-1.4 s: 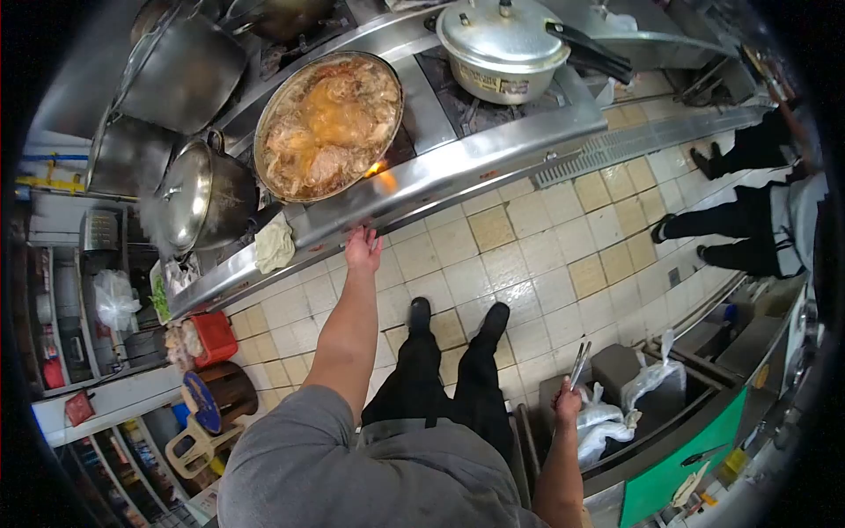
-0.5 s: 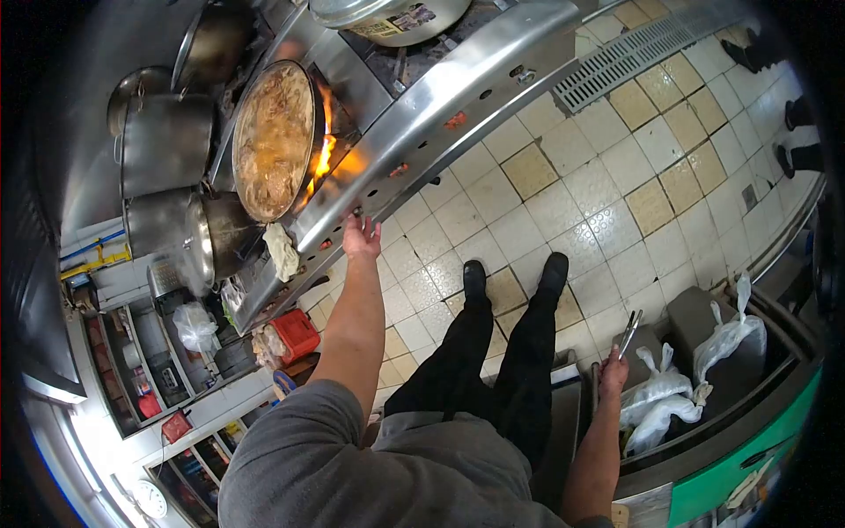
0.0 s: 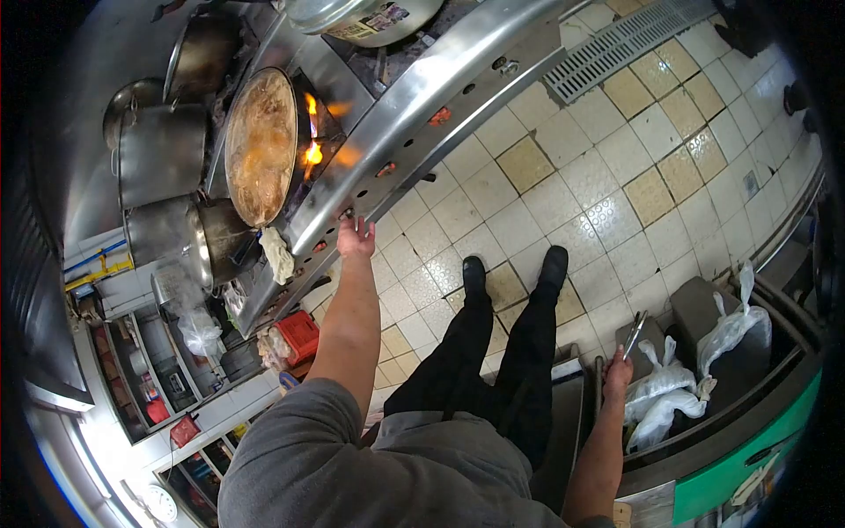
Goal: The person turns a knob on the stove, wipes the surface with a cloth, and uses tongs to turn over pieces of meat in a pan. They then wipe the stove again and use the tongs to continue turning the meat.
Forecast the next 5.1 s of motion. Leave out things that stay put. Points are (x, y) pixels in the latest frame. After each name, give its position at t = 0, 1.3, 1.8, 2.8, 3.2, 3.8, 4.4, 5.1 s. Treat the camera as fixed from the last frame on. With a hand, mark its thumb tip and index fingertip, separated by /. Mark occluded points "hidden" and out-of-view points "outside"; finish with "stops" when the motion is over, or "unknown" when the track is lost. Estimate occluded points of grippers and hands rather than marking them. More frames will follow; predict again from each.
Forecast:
metal tongs: (632, 337) (642, 308) (586, 296) (617, 275) (591, 289) (582, 287) stops
small red stove knob: (347, 215) (371, 206) stops
left hand: (343, 214)/(349, 212) (360, 329)/(358, 323) (348, 337)/(349, 330) (369, 344)/(372, 339) (358, 352)/(360, 348) (365, 347)/(368, 344) stops
right hand: (620, 342)/(615, 352) (629, 323)/(635, 333) (571, 311)/(578, 323) (609, 288)/(626, 304) (588, 299)/(593, 318) (577, 301)/(589, 320) (577, 297)/(591, 315) (578, 302)/(590, 323)

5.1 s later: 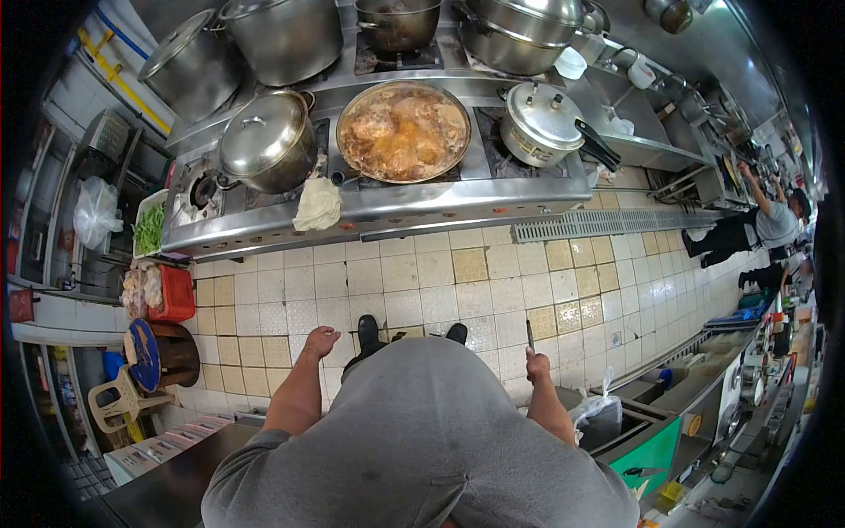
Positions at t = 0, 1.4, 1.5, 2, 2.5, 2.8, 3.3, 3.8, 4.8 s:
metal tongs: (529, 335) (527, 340) (529, 342) (544, 374) (553, 388) (547, 378) (532, 376) (518, 391) (412, 165)
pale yellow cloth: (317, 205) (317, 205) (317, 205) (334, 206) (517, 265) (393, 260) (326, 196) stops
left hand: (339, 330)/(333, 330) (335, 314)/(326, 309) (324, 284)/(313, 272) (347, 219)/(341, 196) (502, 267)/(508, 255) (382, 263)/(386, 248) (339, 221)/(329, 193) (330, 332)/(323, 333) (320, 395)/(317, 395)
right hand: (526, 343)/(526, 359) (523, 347)/(523, 362) (525, 348)/(525, 364) (540, 382)/(543, 396) (547, 397)/(551, 409) (542, 384)/(543, 399) (526, 381)/(527, 394) (515, 393)/(511, 410) (428, 166)/(429, 167)

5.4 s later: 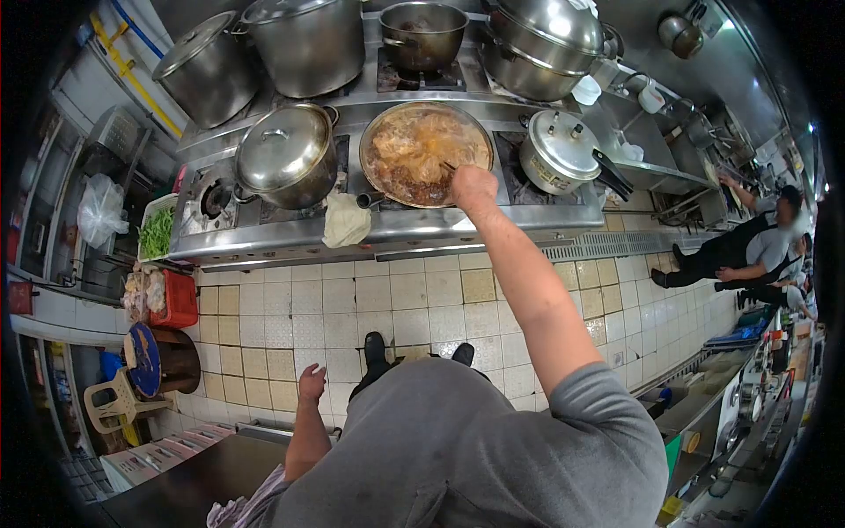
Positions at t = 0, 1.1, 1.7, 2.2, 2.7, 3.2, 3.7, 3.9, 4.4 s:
metal tongs: (449, 168) (451, 180) (436, 171) (444, 152) (446, 157) (468, 180) (557, 361) (560, 369) (590, 379)
pale yellow cloth: (346, 220) (346, 220) (346, 220) (346, 220) (346, 220) (346, 220) (386, 220) (465, 223) (522, 202)
left hand: (324, 365)/(317, 361) (327, 365)/(321, 360) (330, 383)/(325, 382) (346, 352)/(338, 347) (398, 335)/(391, 327) (352, 251)/(336, 224) (399, 235)/(388, 210) (468, 237)/(463, 212) (528, 221)/(520, 199)
right hand: (461, 180)/(461, 180) (462, 188)/(463, 188) (456, 178)/(457, 179) (462, 164)/(463, 166) (459, 170)/(469, 176) (476, 196)/(488, 199) (559, 374)/(566, 380) (562, 381)/(567, 385) (588, 389)/(590, 396)

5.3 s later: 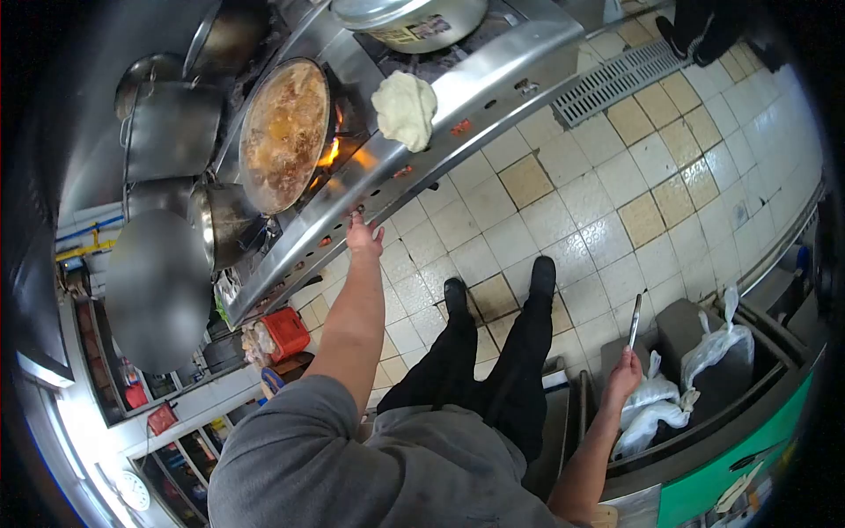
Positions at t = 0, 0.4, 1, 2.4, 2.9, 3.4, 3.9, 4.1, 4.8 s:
metal tongs: (634, 323) (637, 336) (637, 332) (222, 212) (246, 155) (244, 162) (251, 167) (239, 167) (243, 147)
left hand: (355, 208)/(357, 210) (351, 207)/(356, 210) (359, 228)/(362, 234) (336, 337)/(343, 335) (349, 387)/(355, 384) (350, 388)/(354, 384) (359, 390)/(362, 386) (349, 389)/(355, 386) (360, 400)/(367, 398)
right hand: (628, 343)/(621, 349) (631, 355)/(624, 357) (631, 350)/(624, 353) (240, 222)/(253, 215) (243, 147)/(254, 132) (247, 162)/(260, 146) (253, 169)/(268, 155) (239, 169)/(253, 151) (207, 167)/(214, 149)

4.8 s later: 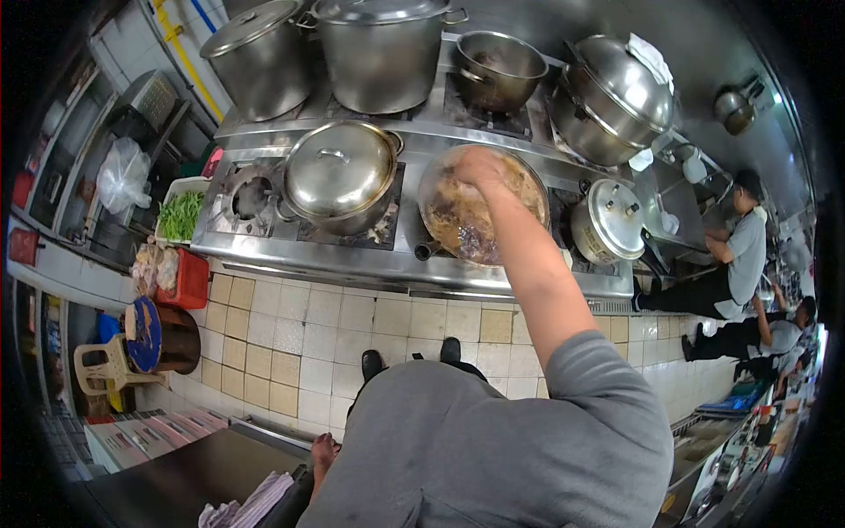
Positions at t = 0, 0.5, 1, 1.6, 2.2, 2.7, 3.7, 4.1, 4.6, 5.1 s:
metal tongs: (499, 202) (492, 188) (515, 202) (500, 192) (485, 183) (494, 209) (484, 212) (473, 228) (550, 237) (537, 206)
browned piece of meat: (452, 185) (458, 191) (475, 196) (467, 203) (466, 194) (475, 199) (471, 216) (467, 229) (488, 232) (488, 232)
left hand: (329, 428)/(332, 428) (316, 411)/(315, 410) (319, 405)/(315, 403) (319, 405)/(316, 402) (327, 413)/(324, 410) (317, 394)/(313, 392) (318, 392)/(314, 390) (323, 395)/(319, 392) (313, 400)/(312, 397) (322, 384)/(315, 379)
right hand: (460, 169)/(469, 163) (506, 191)/(513, 197) (532, 206)/(539, 209) (474, 179)/(478, 172) (501, 189)/(506, 185) (508, 225)/(512, 227) (498, 220)/(503, 218) (490, 240)/(492, 237) (559, 246)/(565, 250) (552, 214)/(554, 216)

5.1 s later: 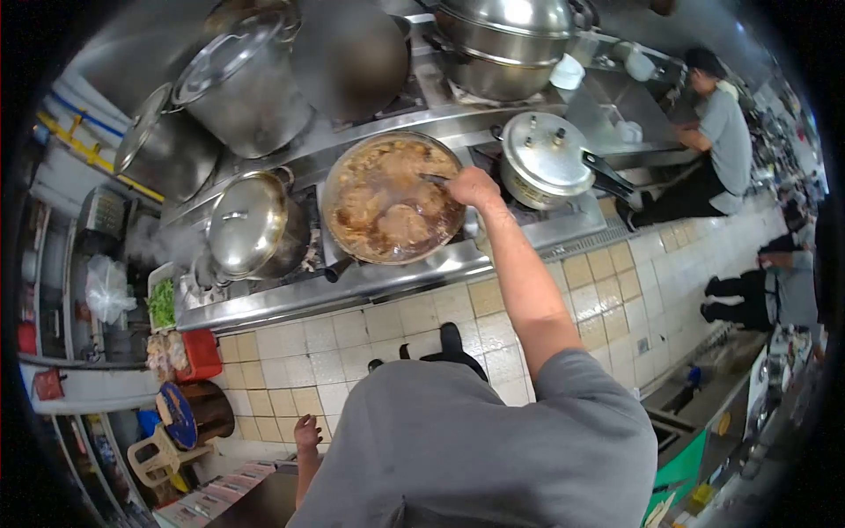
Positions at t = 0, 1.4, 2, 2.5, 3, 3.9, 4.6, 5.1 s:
metal tongs: (436, 180) (359, 182) (362, 165) (356, 164) (351, 162) hidden (400, 181) (453, 183)
browned piece of meat: (379, 162) (376, 176) (363, 178) (366, 179) (372, 177) (398, 180) (401, 168) (390, 174)
left hand: (315, 413)/(311, 409) (332, 285)/(323, 263) (330, 278)/(325, 265) (327, 278)/(322, 266) (329, 277)/(323, 265) stops
right hand: (453, 182)/(462, 182) (383, 196)/(381, 186) (372, 169)/(390, 167) (333, 150)/(340, 145) (364, 162)/(370, 154) (409, 164)/(414, 160) (418, 200)/(429, 200) (468, 189)/(481, 194)

